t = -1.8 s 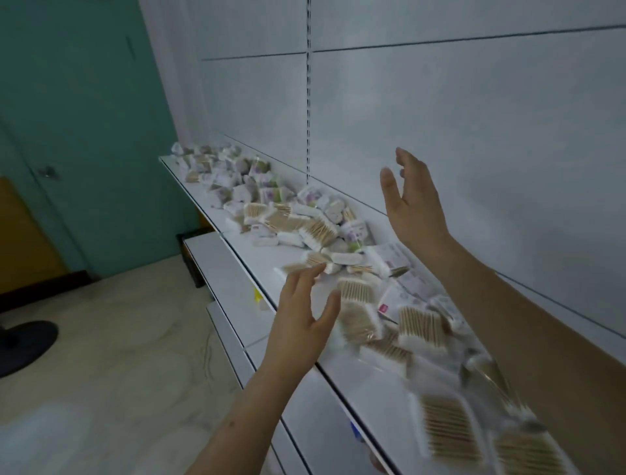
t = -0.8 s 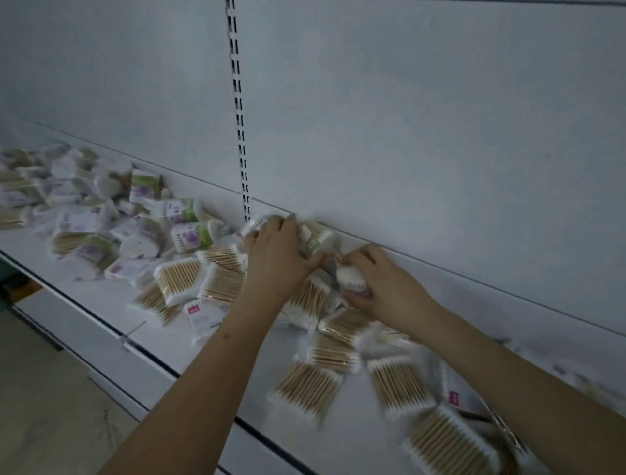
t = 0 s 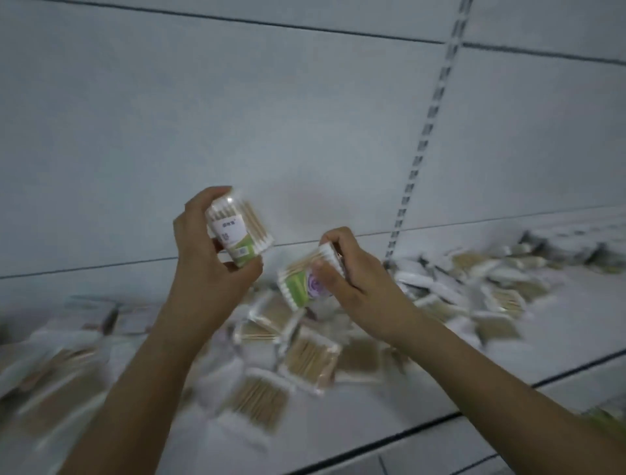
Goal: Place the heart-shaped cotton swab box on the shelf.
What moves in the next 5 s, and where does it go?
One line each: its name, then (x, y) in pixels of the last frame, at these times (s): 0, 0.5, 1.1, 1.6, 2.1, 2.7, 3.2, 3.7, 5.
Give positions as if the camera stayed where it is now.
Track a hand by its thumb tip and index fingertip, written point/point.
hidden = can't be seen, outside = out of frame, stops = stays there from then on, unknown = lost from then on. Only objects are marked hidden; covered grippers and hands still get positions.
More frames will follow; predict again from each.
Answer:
heart-shaped cotton swab box: (238, 228) (605, 278) (611, 261) (582, 268) (581, 264) hidden hidden hidden hidden
heart-shaped cotton swab box: (311, 277) outside outside (586, 264) (580, 266) hidden hidden hidden hidden
left hand: (260, 260)/(234, 198) outside/(615, 250) outside/(625, 245) (601, 274)/(590, 252) (605, 267)/(582, 247) outside/(603, 273) (585, 456)/(532, 423) outside/(170, 465) outside
right hand: (314, 257)/(321, 255) outside outside (613, 269)/(610, 251) (618, 266)/(598, 246) outside/(620, 202) (592, 335)/(524, 272) (130, 303)/(104, 240) outside

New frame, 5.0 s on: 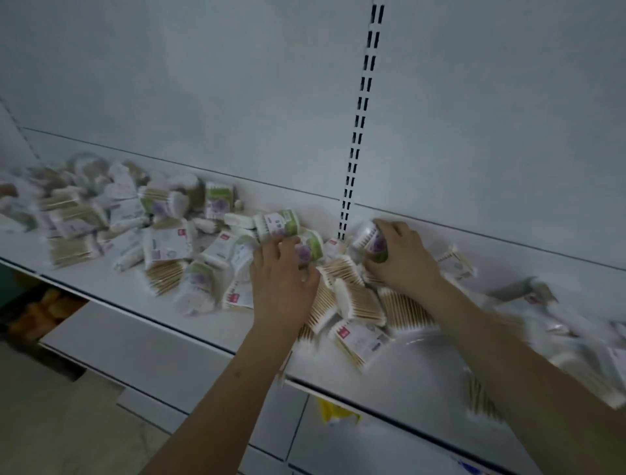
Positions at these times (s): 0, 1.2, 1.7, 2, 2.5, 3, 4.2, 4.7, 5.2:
heart-shaped cotton swab box: (306, 247) (616, 303) hidden hidden hidden hidden hidden hidden hidden
heart-shaped cotton swab box: (370, 240) outside hidden hidden hidden hidden hidden hidden hidden
left hand: (309, 265)/(296, 247) outside/(623, 269) unknown
right hand: (358, 255)/(374, 222) outside unknown

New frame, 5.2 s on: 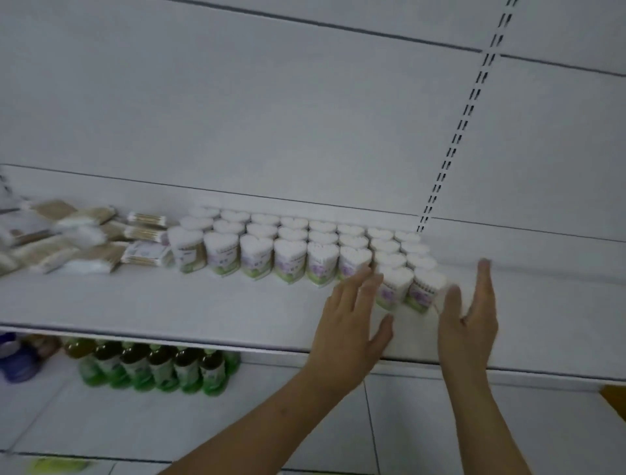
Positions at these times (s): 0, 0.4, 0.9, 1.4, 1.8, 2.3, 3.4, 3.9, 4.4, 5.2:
left hand: (387, 311)/(377, 274) (167, 348)/(164, 310) outside outside outside outside outside outside outside outside
right hand: (456, 283)/(483, 258) (151, 196)/(180, 158) outside outside outside outside outside outside outside outside

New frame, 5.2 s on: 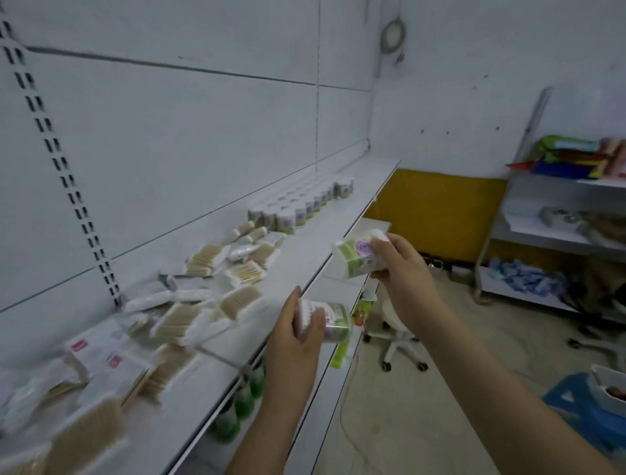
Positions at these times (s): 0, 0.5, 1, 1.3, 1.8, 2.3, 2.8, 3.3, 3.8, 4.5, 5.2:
heart-shaped cotton swab box: (324, 320) (349, 210) (341, 193) (338, 196) (330, 197) stops
heart-shaped cotton swab box: (361, 254) (378, 180) (343, 191) (334, 195) (333, 195) (336, 193) stops
left hand: (317, 307)/(299, 282) (351, 202)/(332, 192) (351, 192)/(345, 181) (349, 200)/(340, 188) (337, 199)/(329, 189) (343, 197)/(329, 187) (339, 198)/(326, 189) (256, 279)/(231, 276) outside unknown
right hand: (372, 241)/(367, 237) (385, 169)/(385, 160) (348, 189)/(343, 179) (341, 192)/(337, 184) (341, 193)/(335, 182) (341, 191)/(338, 174) (330, 153)/(320, 140) (178, 174)/(134, 144) unknown

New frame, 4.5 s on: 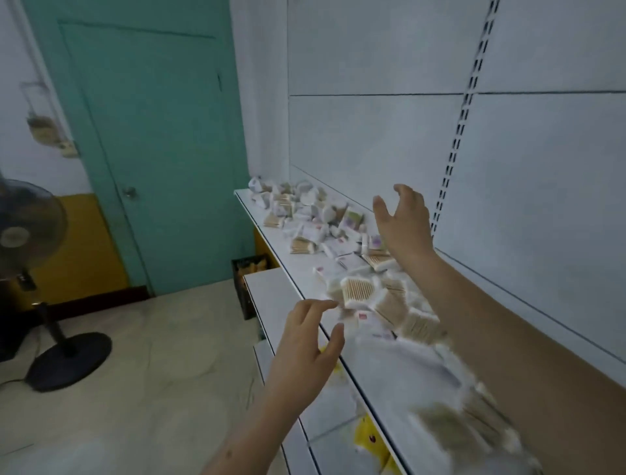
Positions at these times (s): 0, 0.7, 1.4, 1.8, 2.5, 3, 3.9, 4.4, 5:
heart-shaped cotton swab box: hidden (309, 202) (315, 191) (405, 271) hidden hidden hidden hidden hidden
heart-shaped cotton swab box: hidden (365, 242) (366, 218) (471, 236) hidden hidden hidden hidden hidden
left hand: (342, 321)/(341, 301) (310, 216)/(310, 209) (324, 196)/(322, 187) (407, 248)/(432, 274) unknown
right hand: (378, 196)/(396, 186) (358, 237)/(377, 235) (352, 216)/(370, 211) (486, 219)/(477, 224) unknown

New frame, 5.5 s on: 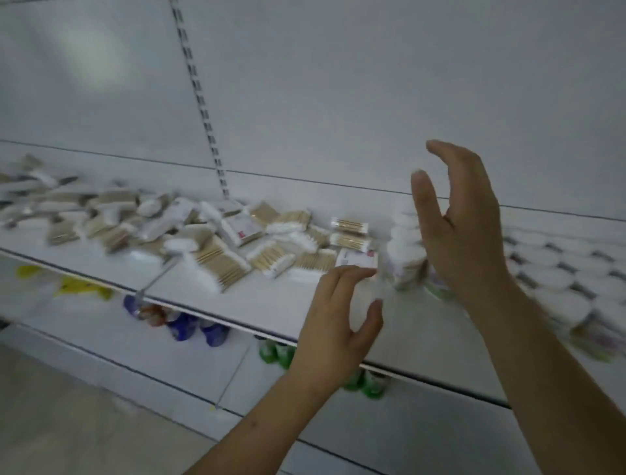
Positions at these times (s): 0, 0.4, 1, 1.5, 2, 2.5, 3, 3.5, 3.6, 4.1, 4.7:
heart-shaped cotton swab box: hidden hidden hidden hidden hidden outside outside outside outside outside (47, 237)
left hand: (379, 299)/(373, 270) (181, 264)/(177, 239) outside outside outside outside outside outside outside outside (31, 217)/(75, 204)
right hand: (423, 171)/(429, 146) (135, 111)/(158, 90) outside outside outside outside outside outside outside outside outside

